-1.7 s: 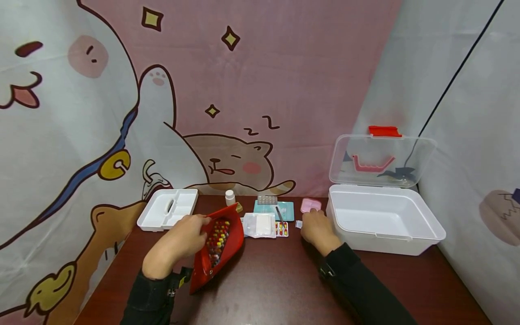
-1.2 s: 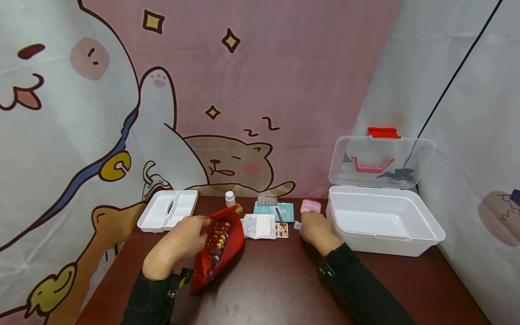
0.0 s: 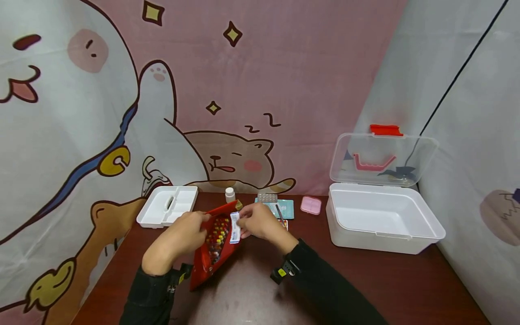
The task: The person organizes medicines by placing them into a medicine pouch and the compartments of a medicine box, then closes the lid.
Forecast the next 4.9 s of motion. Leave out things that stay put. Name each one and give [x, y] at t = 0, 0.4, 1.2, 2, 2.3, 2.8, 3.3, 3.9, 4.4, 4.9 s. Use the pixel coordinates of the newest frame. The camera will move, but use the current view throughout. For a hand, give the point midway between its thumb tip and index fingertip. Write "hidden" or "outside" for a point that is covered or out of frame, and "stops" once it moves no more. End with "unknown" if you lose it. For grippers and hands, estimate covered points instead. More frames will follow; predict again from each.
small white and blue sachet: [235, 228] [218, 238] hidden [209, 242] [209, 242] [209, 242] [209, 241] [208, 241] [208, 241] hidden
white gauze packet: [262, 224] [262, 224] [262, 224] [262, 224] [262, 224] [260, 225] [259, 225] [261, 227] [255, 216] [236, 235]
right hand: [239, 223] [222, 235] [216, 241] [250, 210] [258, 214] [261, 216] [262, 216] [264, 215] [263, 207] [242, 224]

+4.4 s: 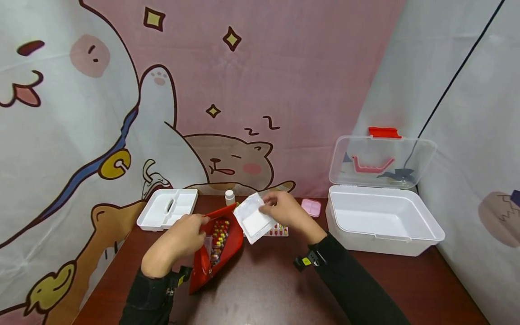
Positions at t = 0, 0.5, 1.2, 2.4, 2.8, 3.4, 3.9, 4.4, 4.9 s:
white gauze packet: [254, 218] [235, 236] [228, 237] [216, 236] [217, 239] [218, 242] stops
red and yellow capsule blister pack: [276, 231] [276, 231] [276, 231] [276, 231] [276, 231] [276, 231] [276, 231] [263, 229] [262, 229]
right hand: [263, 209] [242, 226] [236, 225] [226, 232] [229, 234] [231, 228] [259, 218] [270, 230] [270, 235]

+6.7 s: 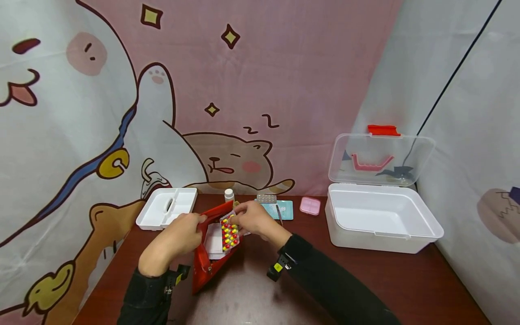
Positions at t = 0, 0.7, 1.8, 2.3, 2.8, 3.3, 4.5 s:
red and yellow capsule blister pack: [230, 232] [214, 246] [213, 254] stops
white tablet blister pack: [245, 225] [245, 225] [245, 225] [245, 225] [245, 225] [243, 220] [255, 208]
right hand: [230, 219] [213, 238] [213, 239] [235, 213] [252, 214] [248, 225] [262, 207]

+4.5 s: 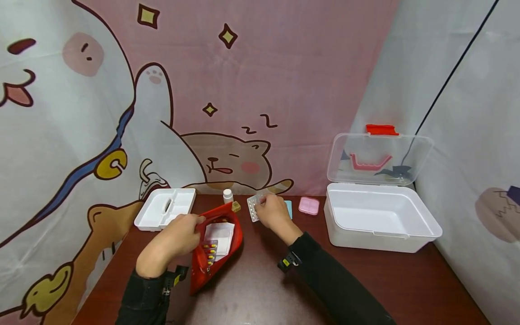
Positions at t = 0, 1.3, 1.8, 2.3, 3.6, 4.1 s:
white tablet blister pack: [253, 209] [216, 236] [209, 243] stops
right hand: [261, 207] [219, 231] [215, 235] [213, 235] [275, 213] [281, 215]

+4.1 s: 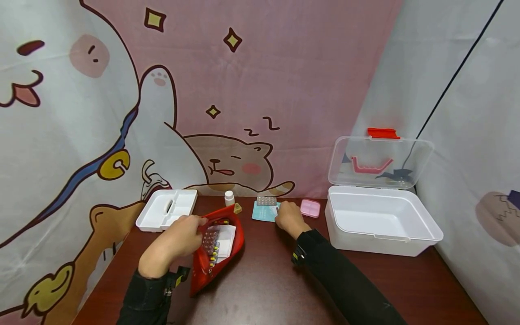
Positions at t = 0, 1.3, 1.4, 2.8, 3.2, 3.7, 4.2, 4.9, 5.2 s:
right hand: [282, 217] [248, 226] [246, 228] [239, 226] [237, 230] [238, 230] [266, 216] [278, 214] [278, 217]

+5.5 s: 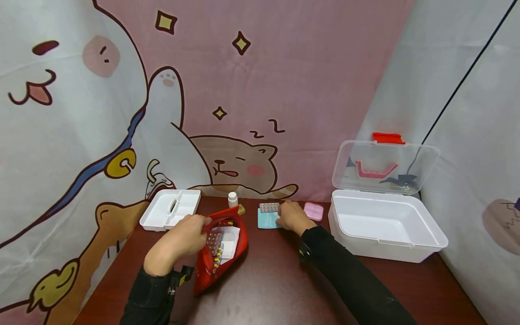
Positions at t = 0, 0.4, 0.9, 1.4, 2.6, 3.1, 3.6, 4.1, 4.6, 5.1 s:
teal flat packet: [271, 219] [270, 220] [275, 225] [271, 220] [225, 239] stops
right hand: [282, 221] [282, 224] [283, 222] [275, 210] [232, 235] [225, 241] [230, 248] [251, 223] [277, 211] [283, 212]

